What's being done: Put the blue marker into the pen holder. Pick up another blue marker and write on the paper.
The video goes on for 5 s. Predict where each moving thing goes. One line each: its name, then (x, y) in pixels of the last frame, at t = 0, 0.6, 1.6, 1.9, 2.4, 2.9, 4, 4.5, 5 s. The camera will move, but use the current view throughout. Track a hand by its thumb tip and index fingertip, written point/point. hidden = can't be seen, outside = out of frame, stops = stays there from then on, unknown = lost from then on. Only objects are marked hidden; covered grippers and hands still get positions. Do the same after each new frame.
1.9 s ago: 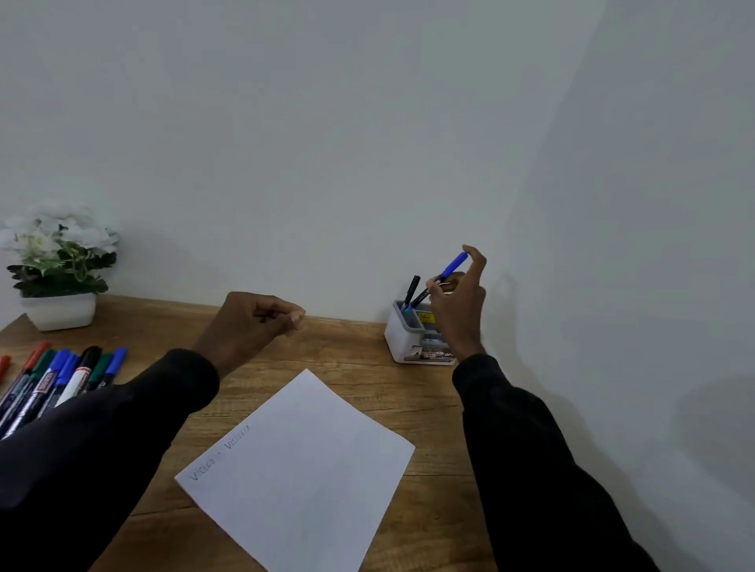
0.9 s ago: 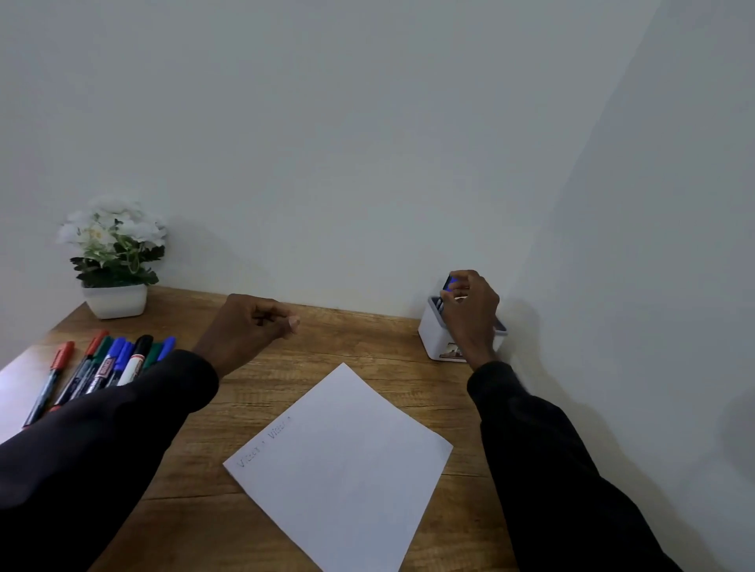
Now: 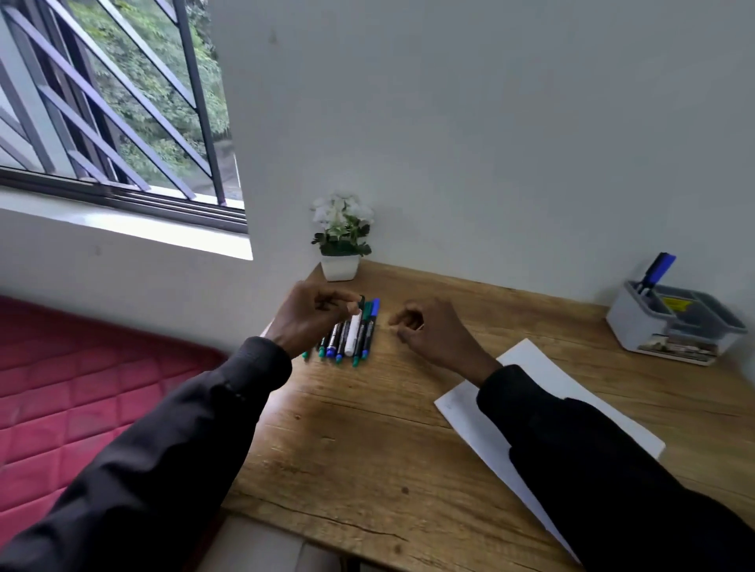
blue marker: (370, 328) (397, 323) (533, 328) (540, 328) (558, 355) (551, 367) (543, 370) stops
blue marker cap: (375, 308) (388, 314) (490, 324) (486, 326) (464, 342) (462, 336) (457, 328) stops
left hand: (355, 309)/(357, 300) (361, 316)/(362, 306) (483, 326)/(487, 330) (478, 327)/(478, 332) (460, 336)/(463, 329) (457, 329)/(462, 320) (473, 378)/(488, 363) stops
right hand: (394, 327)/(390, 324) (402, 339)/(408, 339) (516, 312)/(494, 325) (523, 321)/(494, 329) (521, 346)/(504, 351) (513, 360)/(501, 359) (502, 368)/(500, 373) (498, 372)/(497, 378) (498, 375)/(496, 380)

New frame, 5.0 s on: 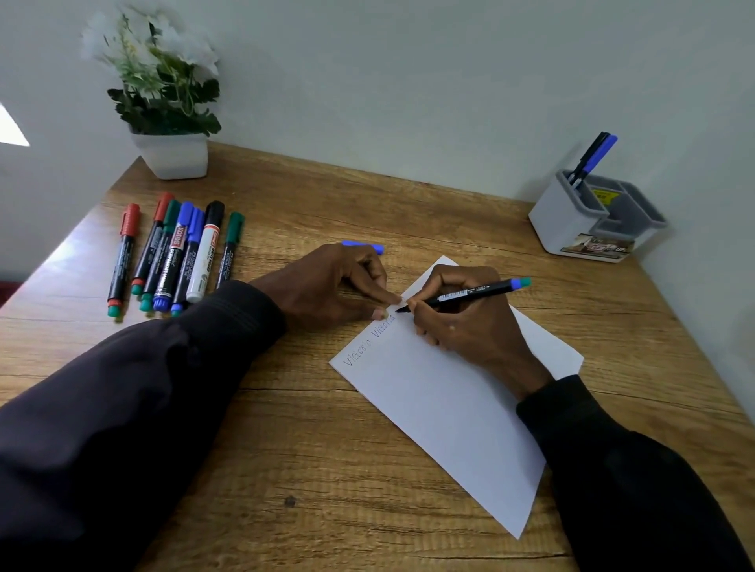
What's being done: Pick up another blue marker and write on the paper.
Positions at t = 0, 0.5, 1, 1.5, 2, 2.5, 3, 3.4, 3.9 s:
right hand: (417, 305)/(415, 312) (418, 302)/(415, 309) (420, 301)/(423, 309) (421, 300)/(422, 310) (425, 297)/(428, 309) (425, 295)/(426, 306) (424, 291)/(427, 303) (427, 287)/(428, 300) (428, 287)/(429, 297)

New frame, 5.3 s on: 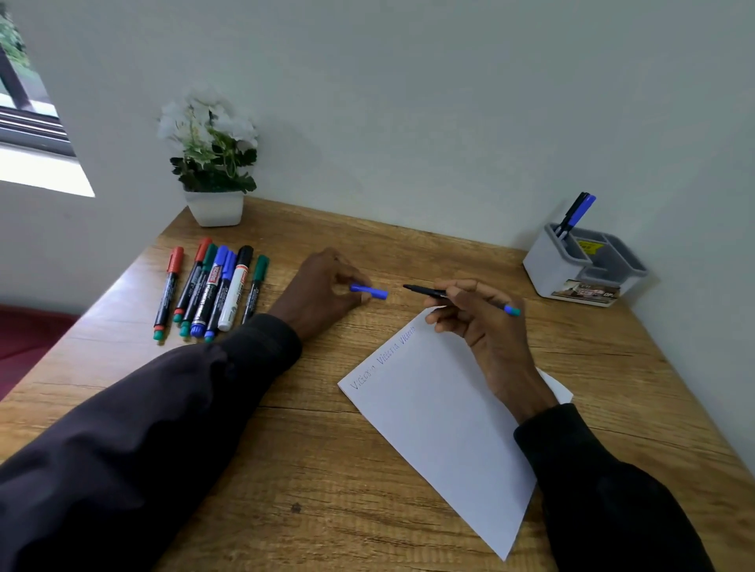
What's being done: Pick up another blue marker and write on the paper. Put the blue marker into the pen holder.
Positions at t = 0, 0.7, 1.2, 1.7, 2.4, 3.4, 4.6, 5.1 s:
blue marker: (461, 298) (458, 296) (442, 301) (433, 296) (642, 204) hidden (582, 220) (582, 220)
blue marker cap: (369, 291) (378, 280) (400, 293) (411, 285) (675, 178) hidden (587, 213) (587, 213)
green marker: (255, 289) (255, 289) (255, 289) (255, 289) (255, 289) (255, 289) (249, 314) (305, 289)
green marker cap: (260, 269) (260, 269) (260, 269) (260, 269) (260, 269) (260, 269) hidden (293, 280)
left hand: (368, 295)/(372, 279) (367, 279)/(374, 272) (386, 288)/(391, 282) (406, 274)/(406, 275) (434, 245)/(439, 251) (410, 252)/(416, 259) (193, 272)/(201, 259) (231, 280)/(234, 267)
right hand: (450, 293)/(438, 288) (452, 290)/(444, 289) (441, 298)/(436, 295) (436, 300)/(440, 293) (627, 211)/(689, 161) (575, 225)/(581, 213) (254, 291)/(246, 294) (317, 298)/(312, 293)

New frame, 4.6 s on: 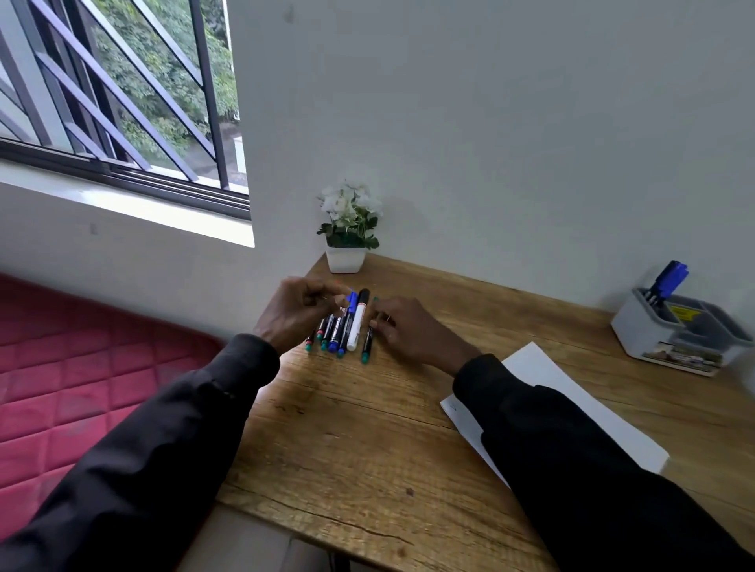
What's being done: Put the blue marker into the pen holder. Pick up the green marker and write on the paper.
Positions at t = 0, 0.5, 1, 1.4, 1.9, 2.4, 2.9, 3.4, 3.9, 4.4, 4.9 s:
green marker: (368, 340) (411, 325) (499, 321) (543, 332) (580, 339) (577, 358) (560, 368) stops
green marker cap: hidden (400, 317) (459, 319) (498, 331) (461, 336) (463, 339) hidden hidden hidden hidden hidden
left hand: (341, 302)/(346, 294) (365, 311)/(366, 301) (452, 322)/(455, 319) (483, 335)/(483, 339) (456, 334)/(458, 328) (467, 329)/(475, 315) (495, 379)/(506, 366) (492, 376)/(497, 368) (495, 375)/(504, 359) (495, 375)/(512, 365) (494, 376)/(508, 367)
right hand: (374, 322)/(366, 324) (420, 333)/(417, 329) (509, 311)/(503, 314) (526, 314)/(499, 328) (553, 324)/(532, 328) (542, 343)/(531, 345) (528, 359)/(521, 357) (517, 359)/(518, 364) (516, 362)/(518, 370) stops

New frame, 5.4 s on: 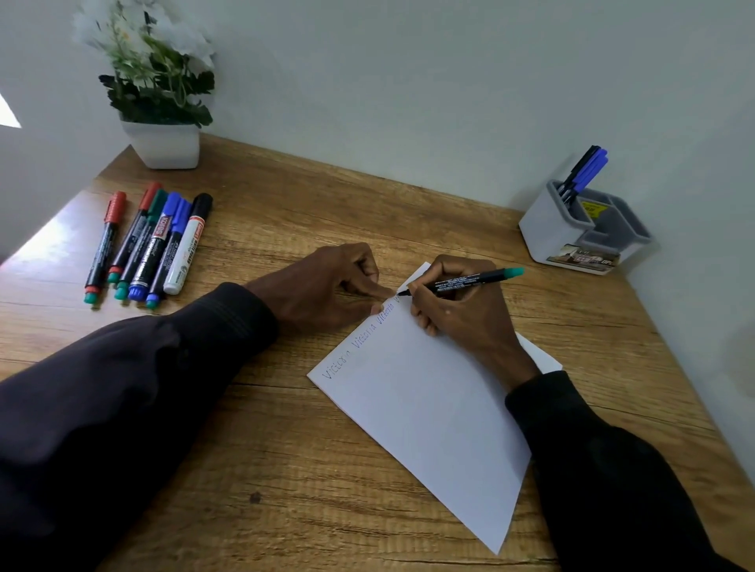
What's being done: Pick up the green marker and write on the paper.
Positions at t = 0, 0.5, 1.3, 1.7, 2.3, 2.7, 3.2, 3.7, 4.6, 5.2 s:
green marker: (461, 282) (465, 282) (466, 280) (466, 279) (471, 276) (469, 276) (474, 274) (502, 258) (459, 250) (421, 255)
left hand: (388, 308)/(404, 294) (386, 308)/(399, 293) (387, 308)/(402, 292) (388, 308)/(394, 292) (384, 309)/(404, 299) (384, 310)/(404, 295) (385, 309)/(400, 296) (377, 278)/(390, 259) (342, 248)/(349, 234) (351, 253)/(359, 238)
right hand: (417, 284)/(417, 295) (419, 289)/(421, 298) (420, 281)/(423, 294) (423, 281)/(424, 292) (427, 277)/(429, 291) (428, 277)/(429, 289) (430, 281)/(433, 290) (451, 252)/(450, 257) (456, 251)/(450, 248) (435, 261)/(431, 254)

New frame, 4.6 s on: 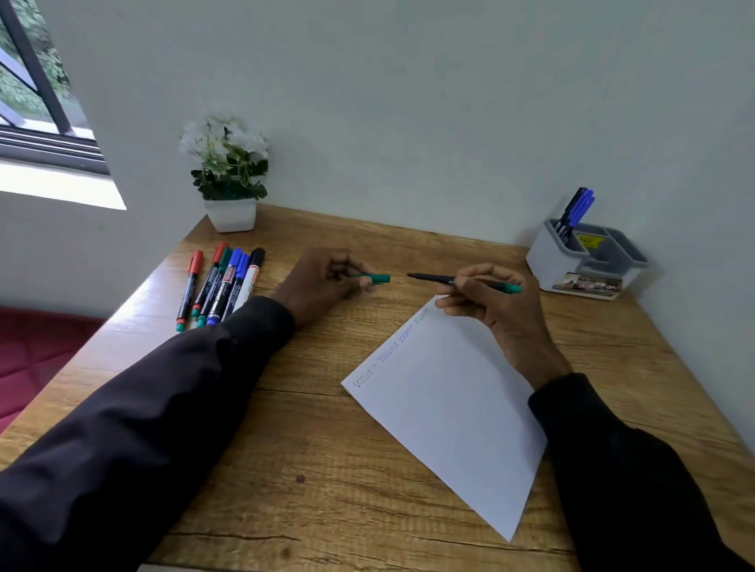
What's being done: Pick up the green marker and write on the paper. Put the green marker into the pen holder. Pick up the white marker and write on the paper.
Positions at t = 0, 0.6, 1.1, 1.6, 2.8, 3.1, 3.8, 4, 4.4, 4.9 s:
green marker: (465, 281) (432, 287) (427, 297) (452, 264) (584, 221) stops
green marker cap: (376, 278) (384, 282) (393, 295) (440, 245) (591, 210) stops
white marker with black cap: (250, 278) (250, 278) (250, 278) (250, 278) (250, 278) (250, 278) (250, 278) (250, 278) (262, 290) (338, 289)
left hand: (365, 283)/(371, 272) (373, 287)/(379, 275) (384, 296)/(388, 285) (401, 261)/(405, 263) (410, 253)/(412, 257) (393, 254)/(395, 254) (229, 267)/(233, 258) (203, 278)/(208, 268) (193, 285)/(198, 270) (280, 293)/(288, 264)
right hand: (459, 281)/(454, 279) (442, 290)/(438, 284) (426, 296)/(424, 294) (460, 279)/(459, 257) (584, 225)/(611, 196) (544, 218)/(545, 209) (332, 274)/(330, 272) (279, 287)/(268, 279) (250, 285)/(252, 282) (343, 294)/(341, 285)

